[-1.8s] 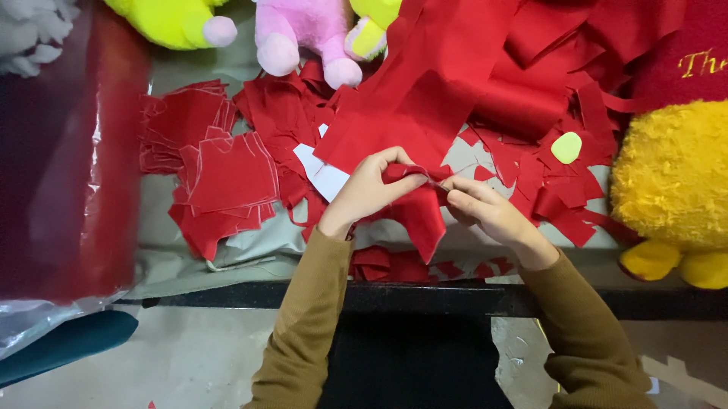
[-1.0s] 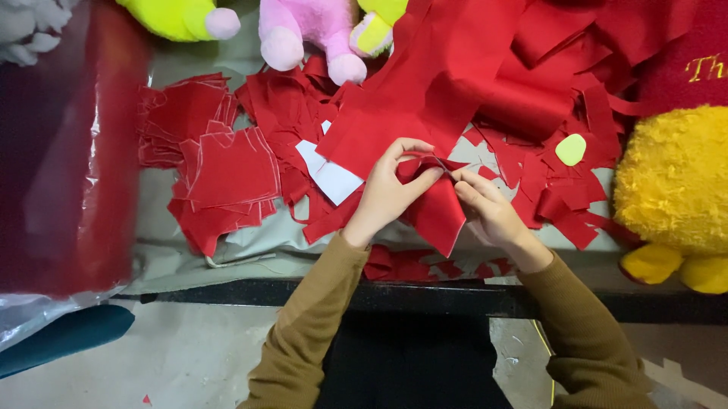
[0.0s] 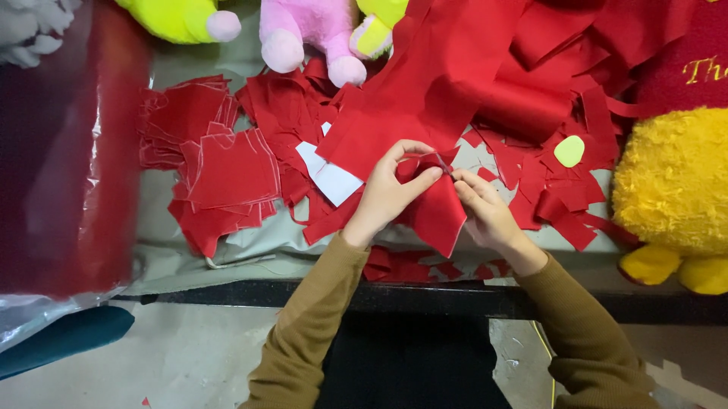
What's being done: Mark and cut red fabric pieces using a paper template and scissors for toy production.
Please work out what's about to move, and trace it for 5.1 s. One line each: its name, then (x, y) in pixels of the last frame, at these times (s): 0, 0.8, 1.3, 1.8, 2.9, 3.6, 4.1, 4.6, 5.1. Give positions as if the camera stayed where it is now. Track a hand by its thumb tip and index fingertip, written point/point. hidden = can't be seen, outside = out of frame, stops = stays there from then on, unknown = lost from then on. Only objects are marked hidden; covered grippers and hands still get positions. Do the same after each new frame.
chalk-marked red fabric piece: (436, 209) (437, 210) (440, 196) (441, 187) (451, 174) (441, 182) (444, 190) (404, 129) (369, 120)
black thread snips: (448, 172) (449, 172) (468, 152) (500, 150) (539, 153) (512, 146) (516, 151) (527, 149) (433, 197)
left hand: (439, 171)/(431, 150) (438, 164)/(439, 162) (430, 157)/(428, 151) (427, 147)/(435, 143) (415, 152)/(426, 156) (427, 157)/(425, 149) (443, 206)/(445, 196) (422, 143)/(404, 141) (412, 146)/(391, 130)
right hand: (456, 179)/(443, 186) (455, 179)/(444, 184) (476, 166)/(467, 174) (474, 168)/(484, 163) (496, 158)/(517, 159) (476, 165)/(493, 157) (479, 161)/(501, 154) (528, 153)/(511, 153) (425, 216)/(419, 205)

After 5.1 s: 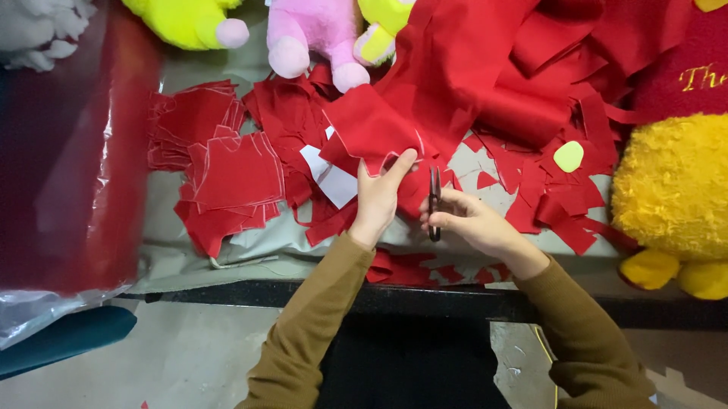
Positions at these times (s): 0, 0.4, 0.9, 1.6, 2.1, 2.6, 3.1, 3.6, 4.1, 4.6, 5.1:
chalk-marked red fabric piece: (373, 127) (396, 141) (397, 143) (401, 143) (403, 145) (411, 145) (416, 146) (419, 147) (428, 141) (417, 161) (419, 158)
black thread snips: (435, 202) (444, 197) (443, 199) (447, 198) (447, 200) (449, 198) (451, 197) (452, 197) (461, 196) (449, 198) (449, 194)
left hand: (415, 153)/(394, 137) (435, 173)/(411, 152) (438, 168)/(416, 154) (442, 176)/(424, 160) (444, 173)/(424, 156) (443, 181)/(427, 163) (448, 183)/(433, 169) (448, 183)/(433, 168) (394, 177)/(397, 170) (444, 170)/(421, 153) (450, 175)/(421, 158)
right hand: (427, 221)/(421, 210) (436, 207)/(430, 198) (434, 208)/(431, 200) (435, 202)/(431, 198) (436, 206)/(431, 205) (434, 201)/(431, 199) (439, 199)/(433, 192) (442, 197)/(435, 192) (448, 193)/(446, 191) (436, 204)/(441, 201) (434, 196)/(432, 190)

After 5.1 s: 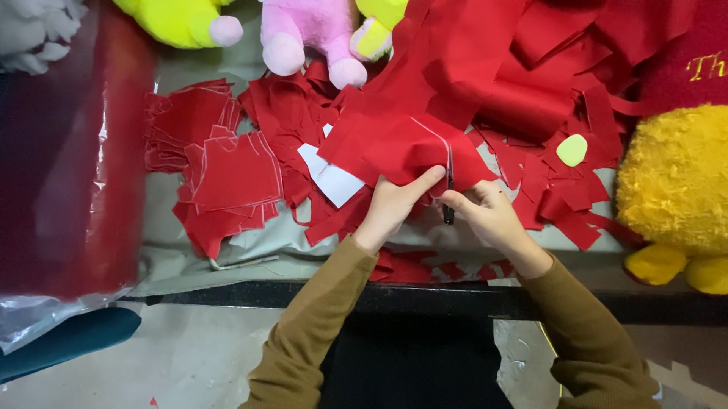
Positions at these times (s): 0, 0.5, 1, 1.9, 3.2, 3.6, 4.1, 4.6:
left hand: (450, 170)/(420, 153) (450, 168)/(422, 151) (451, 172)/(427, 152) (459, 177)/(432, 156) (442, 157)/(422, 155) (446, 156)/(418, 154) (445, 160)/(419, 156) (450, 165)/(426, 154)
right hand: (435, 191)/(432, 186) (439, 195)/(435, 183) (442, 195)/(437, 184) (445, 187)/(441, 168) (446, 191)/(446, 201) (436, 183)/(439, 189) (442, 185)/(445, 192) (444, 181)/(448, 186)

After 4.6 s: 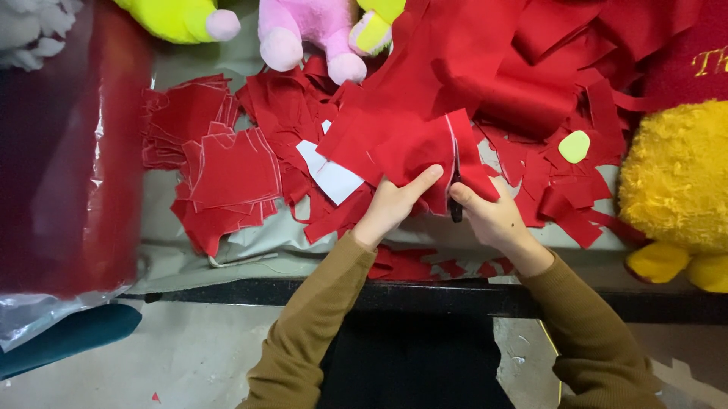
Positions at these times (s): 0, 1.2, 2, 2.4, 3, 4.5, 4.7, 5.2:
chalk-marked red fabric piece: (419, 152) (423, 154) (420, 147) (415, 164) (422, 169) (429, 174) (423, 170) (418, 159)
black thread snips: (456, 186) (460, 186) (459, 182) (446, 189) (447, 188) (457, 182) (467, 170) (454, 165)
left hand: (450, 160)/(426, 149) (452, 170)/(437, 171) (434, 156)/(416, 136) (442, 159)/(428, 151) (448, 164)/(436, 167) (452, 173)/(441, 181) (441, 156)/(429, 160) (440, 154)/(421, 148)
right hand: (444, 177)/(448, 182) (453, 182)/(455, 186) (449, 183)/(449, 188) (438, 195)/(439, 199) (439, 189)/(440, 194) (441, 178)/(452, 184) (468, 169)/(454, 173) (456, 175)/(449, 170)

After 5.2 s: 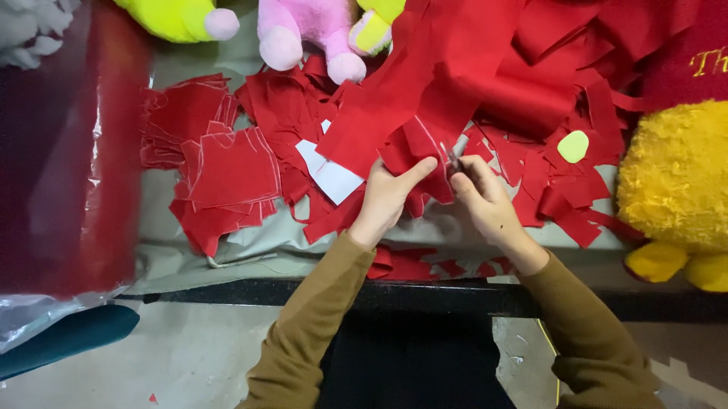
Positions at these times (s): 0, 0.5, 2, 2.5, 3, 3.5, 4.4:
chalk-marked red fabric piece: (419, 159) (419, 161) (420, 166) (461, 213) (463, 213) (415, 159) (417, 161)
black thread snips: (454, 165) (457, 165) (454, 168) (477, 145) (475, 147) (465, 152) (452, 166)
left hand: (440, 154)/(421, 148) (431, 152)/(416, 154) (441, 156)/(419, 152) (450, 216)/(490, 186) (446, 213)/(479, 194) (437, 151)/(415, 142) (437, 156)/(418, 153)
right hand: (456, 175)/(449, 170) (466, 170)/(455, 179) (460, 169)/(452, 188) (473, 154)/(483, 150) (471, 155)/(481, 150) (474, 159)/(458, 170) (461, 169)/(457, 188)

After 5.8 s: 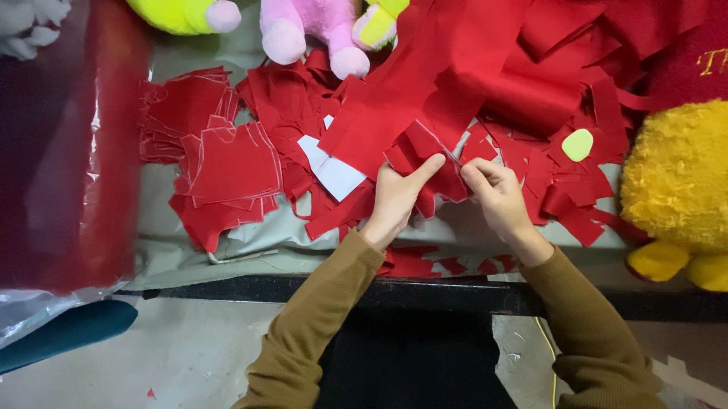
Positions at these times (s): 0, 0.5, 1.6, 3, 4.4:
chalk-marked red fabric piece: (424, 161) (428, 163) (431, 166) (440, 177) (442, 183)
left hand: (448, 157)/(426, 148) (451, 159)/(430, 153) (453, 158)/(433, 147) (458, 161)/(445, 157) (465, 166)/(453, 167)

